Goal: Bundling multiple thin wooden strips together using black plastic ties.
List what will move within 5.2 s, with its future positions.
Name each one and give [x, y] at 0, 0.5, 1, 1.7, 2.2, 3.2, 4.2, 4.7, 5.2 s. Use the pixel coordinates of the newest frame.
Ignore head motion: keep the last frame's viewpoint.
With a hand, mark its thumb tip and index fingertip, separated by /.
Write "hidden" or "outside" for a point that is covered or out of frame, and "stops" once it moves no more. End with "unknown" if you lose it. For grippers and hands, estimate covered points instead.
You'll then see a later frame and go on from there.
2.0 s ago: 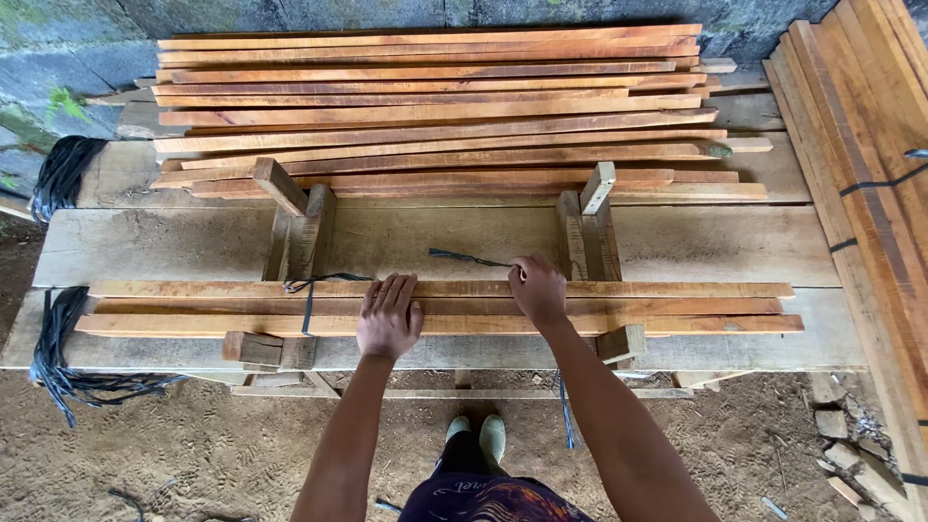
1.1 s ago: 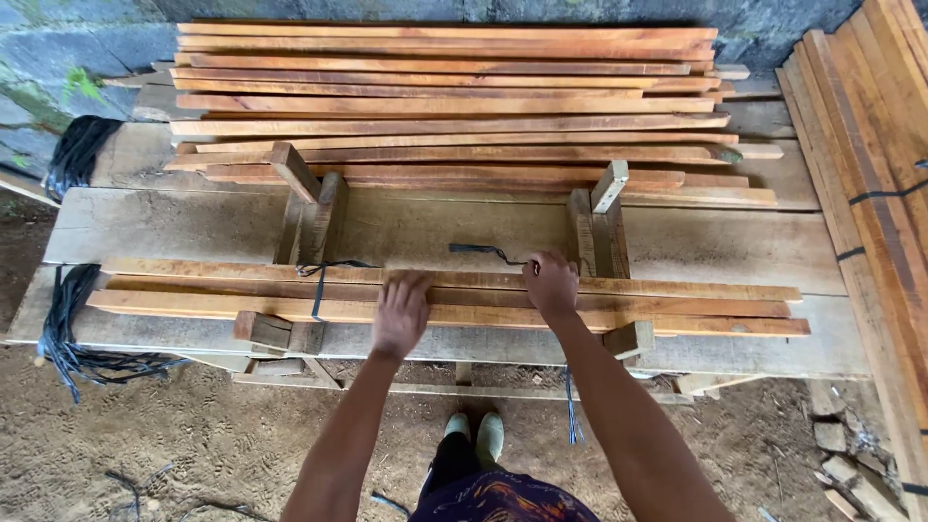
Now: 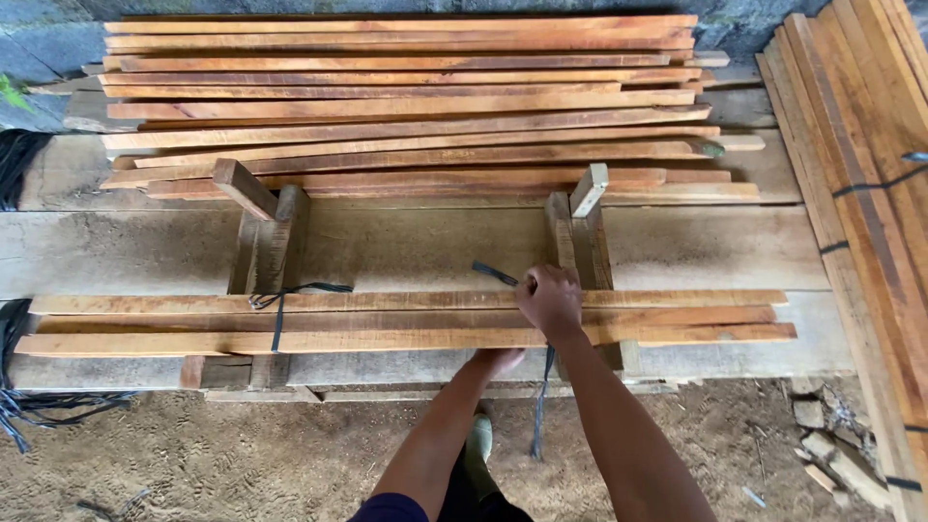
black plastic tie: [534, 293] [548, 359] [551, 335] [566, 340] [561, 285] [544, 294] [549, 286] stops
left hand: [523, 346]/[522, 340] [521, 367]/[533, 364] [527, 379]/[539, 374] [540, 362]/[550, 354] [557, 285]/[562, 284] [538, 264]/[527, 262] [556, 278]/[555, 273] [550, 274]/[548, 271] [555, 277]/[554, 288]
right hand: [532, 284]/[530, 286] [533, 281]/[536, 262] [552, 337]/[549, 327] [584, 321]/[567, 310] [571, 279]/[567, 275] [583, 244]/[564, 246] [562, 263]/[561, 254] [556, 279]/[549, 267] [572, 263]/[564, 259]

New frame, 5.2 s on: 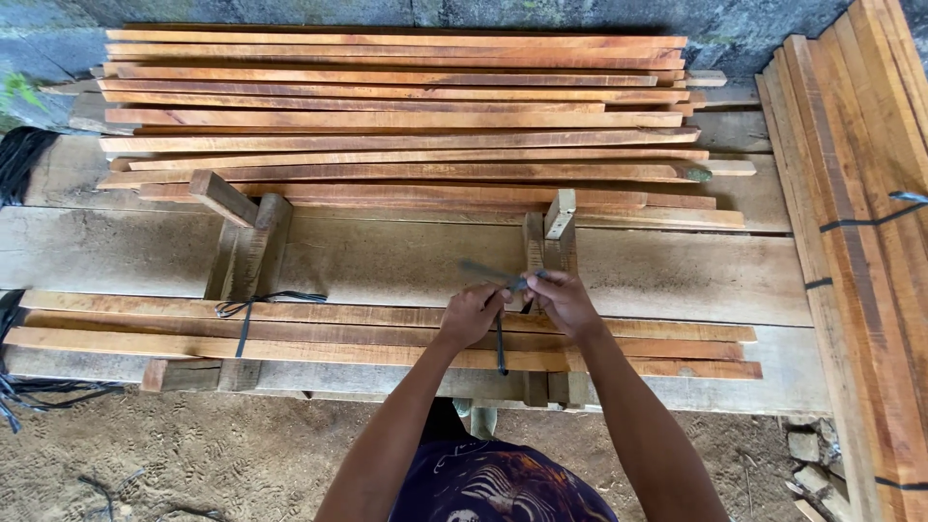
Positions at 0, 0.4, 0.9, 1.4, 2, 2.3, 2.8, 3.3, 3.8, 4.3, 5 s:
left hand: [506, 291]/[507, 301] [500, 281]/[506, 290] [503, 277]/[497, 315] [501, 278]/[499, 266] [506, 279]/[508, 289] [515, 287]/[517, 285] [505, 280]/[504, 286] [508, 282]/[510, 278] [512, 277]/[513, 286] [503, 282]/[501, 299] [509, 298]/[501, 306]
right hand: [528, 277]/[522, 272] [517, 303]/[510, 296] [529, 288]/[515, 274] [527, 287]/[517, 276] [525, 279]/[531, 289] [519, 262]/[525, 274] [512, 281]/[517, 280] [515, 263]/[525, 276] [504, 274]/[511, 276] [515, 274]/[516, 278] [512, 249]/[515, 253]

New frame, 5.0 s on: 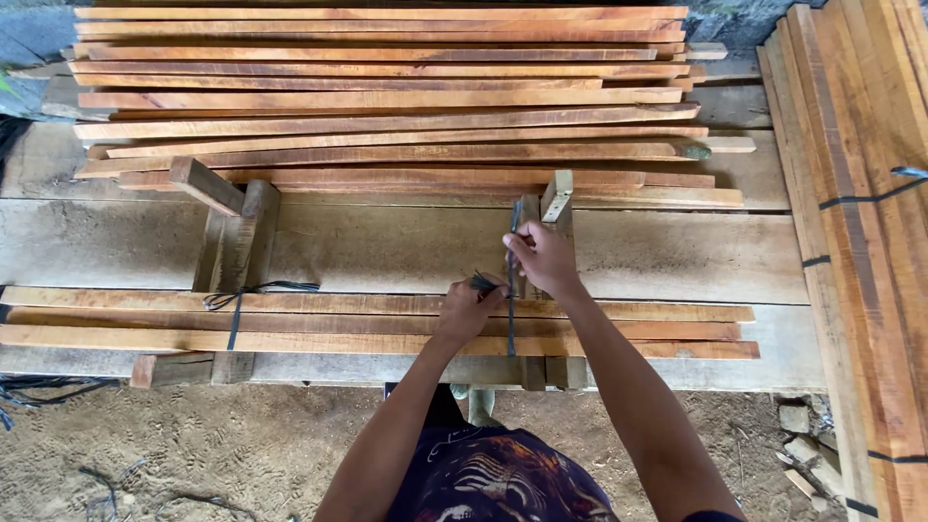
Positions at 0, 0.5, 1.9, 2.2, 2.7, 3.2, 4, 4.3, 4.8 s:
black plastic tie: [510, 287] [513, 293] [517, 292] [515, 292] [517, 302] [516, 306] [520, 303] [510, 314] [505, 303]
left hand: [508, 288]/[500, 296] [501, 284]/[495, 290] [498, 267]/[504, 297] [502, 279]/[503, 314] [518, 298]/[514, 331] [509, 305]/[522, 300] [497, 289]/[507, 318] [495, 288]/[506, 316] [496, 280]/[508, 306]
right hand: [510, 236]/[513, 240] [513, 277]/[513, 276] [522, 234]/[531, 241] [511, 227]/[513, 242] [482, 256]/[492, 268] [485, 251]/[494, 267] [534, 232]/[533, 251] [487, 255]/[492, 277] [472, 269]/[482, 283]

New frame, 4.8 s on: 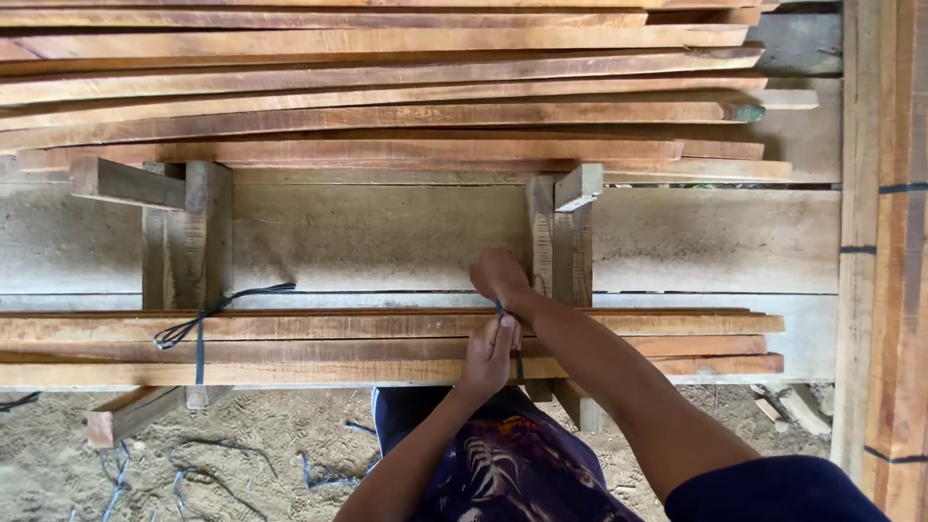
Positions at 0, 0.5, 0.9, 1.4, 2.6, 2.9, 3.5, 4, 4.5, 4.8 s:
black plastic tie: [510, 320] [520, 321] [531, 329] [522, 312] [508, 330] [508, 326] [531, 337] [533, 340] [535, 355] [532, 354]
left hand: [501, 315]/[516, 346] [518, 358]/[519, 341] [510, 331]/[532, 339] [519, 312]/[523, 344] [496, 318]/[506, 358] [498, 317]/[511, 354] [522, 297]/[517, 330] [503, 287]/[511, 310] [492, 342]/[505, 331] [527, 327]/[521, 328]
right hand: [473, 266]/[485, 280] [504, 265]/[502, 280] [553, 259]/[545, 273] [505, 230]/[523, 247] [475, 264]/[486, 282] [474, 262]/[486, 274] [559, 310]/[570, 309] [554, 364]/[552, 366] [548, 377]/[536, 366] [549, 378]/[529, 354]

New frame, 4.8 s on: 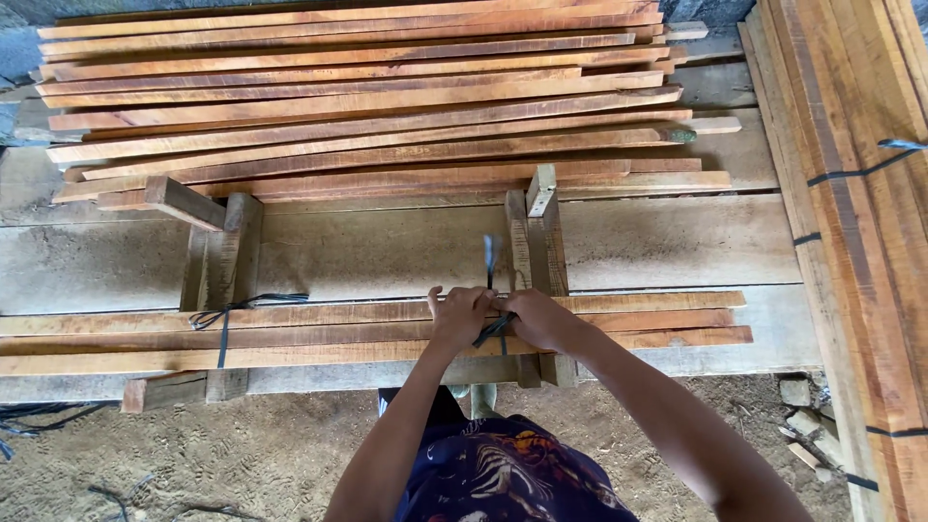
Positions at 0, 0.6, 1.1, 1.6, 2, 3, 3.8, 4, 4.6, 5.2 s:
black plastic tie: [497, 312] [503, 291] [524, 286] [509, 288] [509, 292] [509, 300] [503, 304] [502, 306] [500, 298] [501, 292]
left hand: [491, 291]/[489, 300] [496, 285]/[492, 295] [508, 285]/[514, 281] [511, 298]/[500, 289] [508, 293]/[501, 292] [503, 306]/[497, 287] [497, 296]/[485, 306] [495, 296]/[479, 299] [490, 294]/[491, 292] [499, 293]/[495, 292]
right hand: [509, 322]/[493, 309] [537, 301]/[510, 285] [542, 295]/[533, 270] [490, 257]/[491, 241] [512, 302]/[515, 269] [513, 298]/[508, 290] [503, 297]/[503, 295] stops

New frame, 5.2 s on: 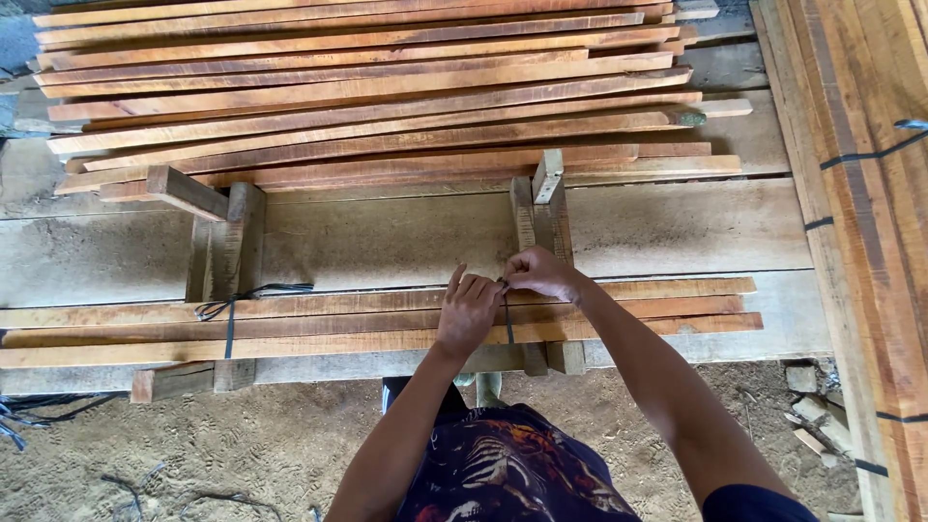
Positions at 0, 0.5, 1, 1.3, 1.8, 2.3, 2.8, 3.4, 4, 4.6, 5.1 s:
bundle of thin wooden strips: [373, 322] [373, 322] [373, 322] [373, 322] [373, 322] [373, 322] [365, 320] [379, 308] [386, 305] [372, 284] [371, 274]
black plastic tie: [505, 290] [507, 294] [507, 294] [505, 285] [502, 291] [505, 308] [462, 310] [462, 310] [462, 310] hidden hidden
left hand: [503, 289]/[498, 287] [500, 303]/[493, 305] [501, 296]/[499, 301] [501, 296]/[496, 305] [497, 297]/[494, 309] [468, 282]/[482, 280] [375, 301]/[363, 295] [296, 336]/[306, 293] [293, 336]/[307, 284] [272, 319]/[274, 250] [280, 311]/[265, 246]
right hand: [507, 285]/[505, 288] [504, 277]/[510, 272] [510, 246]/[510, 268] [500, 245]/[510, 256] [496, 246]/[513, 259] [490, 268]/[505, 256] [472, 291]/[488, 276] [483, 340]/[473, 279] [493, 340]/[480, 273] [481, 321]/[488, 248] [463, 310]/[494, 233]

